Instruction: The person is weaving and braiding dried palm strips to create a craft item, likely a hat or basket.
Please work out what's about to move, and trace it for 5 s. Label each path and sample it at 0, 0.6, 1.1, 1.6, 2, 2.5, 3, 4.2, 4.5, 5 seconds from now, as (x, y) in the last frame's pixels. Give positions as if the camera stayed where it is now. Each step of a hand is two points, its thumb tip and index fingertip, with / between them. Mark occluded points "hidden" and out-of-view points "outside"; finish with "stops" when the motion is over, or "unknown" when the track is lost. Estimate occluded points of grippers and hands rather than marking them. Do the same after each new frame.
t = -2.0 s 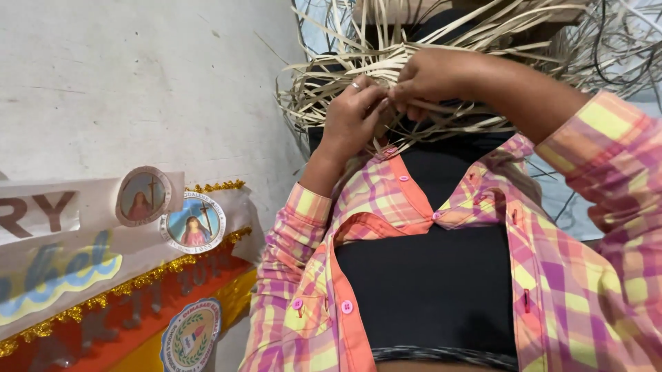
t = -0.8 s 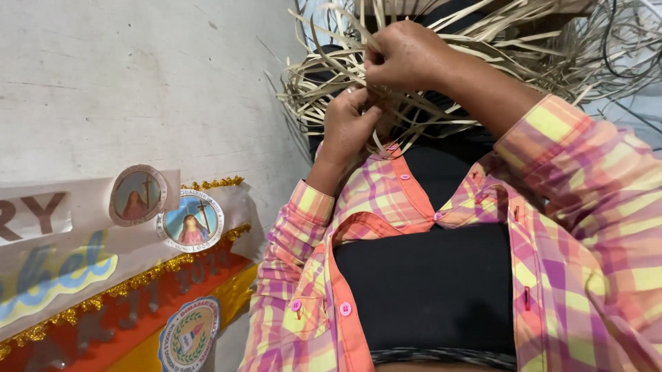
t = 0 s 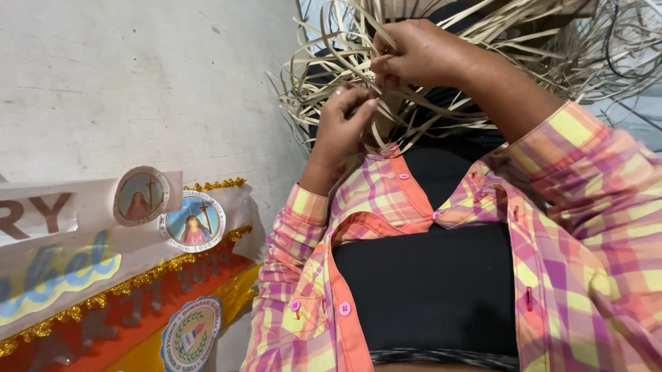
woven bundle of dried palm strips: (383, 76) (382, 77) (380, 74) (390, 69) (388, 65) (381, 61) (379, 60) (381, 43) (379, 64) (381, 69)
left hand: (373, 105)/(375, 101) (364, 108)/(368, 92) (383, 105)/(384, 92) (382, 99)/(377, 87) (385, 86)/(381, 88) (355, 82)/(364, 69) (371, 94)/(374, 77) (343, 60)/(340, 55) (361, 88)/(358, 80) (364, 100)/(370, 94)
right hand: (378, 68)/(385, 68) (393, 98)/(385, 82) (390, 89)/(383, 79) (420, 129)/(419, 126) (406, 127)/(402, 120) (400, 86)/(387, 79) (390, 78)/(389, 78) (378, 160)/(386, 164) (369, 58)/(377, 54) (390, 114)/(388, 107)

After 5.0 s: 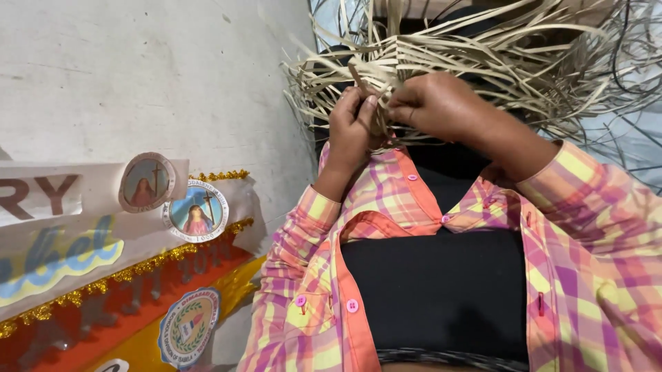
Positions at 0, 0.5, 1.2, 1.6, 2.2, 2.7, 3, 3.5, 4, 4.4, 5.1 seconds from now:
woven bundle of dried palm strips: (391, 72) (392, 88) (392, 87) (391, 88) (388, 83) (401, 79) (404, 77) (396, 86) (394, 84) (396, 91) (394, 91)
left hand: (372, 102)/(378, 96) (395, 115)/(393, 113) (386, 116)/(386, 110) (383, 124)/(383, 121) (388, 120)/(387, 111) (384, 116)/(389, 113) (386, 118)/(390, 103) (395, 126)/(394, 124) (398, 128)/(395, 115) (397, 130)/(398, 125) (399, 128)/(400, 120)
right hand: (397, 118)/(394, 111) (367, 77)/(356, 67) (396, 87)/(398, 88) (391, 105)/(394, 102) (404, 116)/(392, 116) (412, 169)/(407, 155) (412, 131)/(427, 121) (393, 95)/(399, 95) (405, 97)/(409, 94) (383, 101)/(381, 92) (421, 123)/(410, 111)

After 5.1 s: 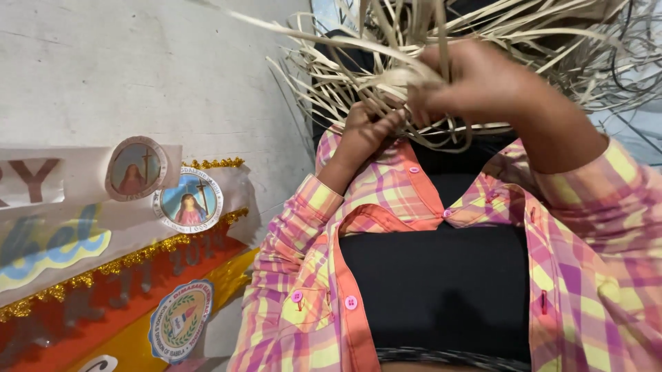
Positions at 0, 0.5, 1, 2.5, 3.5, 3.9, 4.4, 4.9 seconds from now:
woven bundle of dried palm strips: (397, 76) (405, 70) (403, 72) (408, 77) (420, 65) (426, 57) stops
left hand: (399, 117)/(401, 108) (404, 105)/(410, 103) (413, 123)/(420, 112) (417, 123)/(421, 114) (425, 100)/(426, 101) (428, 92)/(424, 93) outside (406, 89)/(403, 86)
right hand: (425, 112)/(414, 99) (425, 119)/(448, 112) (424, 91)/(423, 94) (437, 104)/(428, 97) (443, 110)/(440, 103) (484, 81)/(474, 74) (437, 129)/(444, 130) (433, 129)/(438, 127)

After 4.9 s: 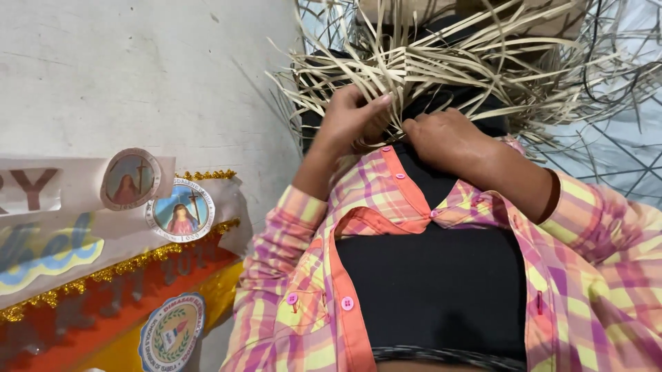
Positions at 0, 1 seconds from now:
woven bundle of dried palm strips: (401, 72) (381, 92)
left hand: (387, 101)/(384, 98) (360, 131)/(364, 126)
right hand: (415, 137)/(420, 136) (390, 103)/(368, 66)

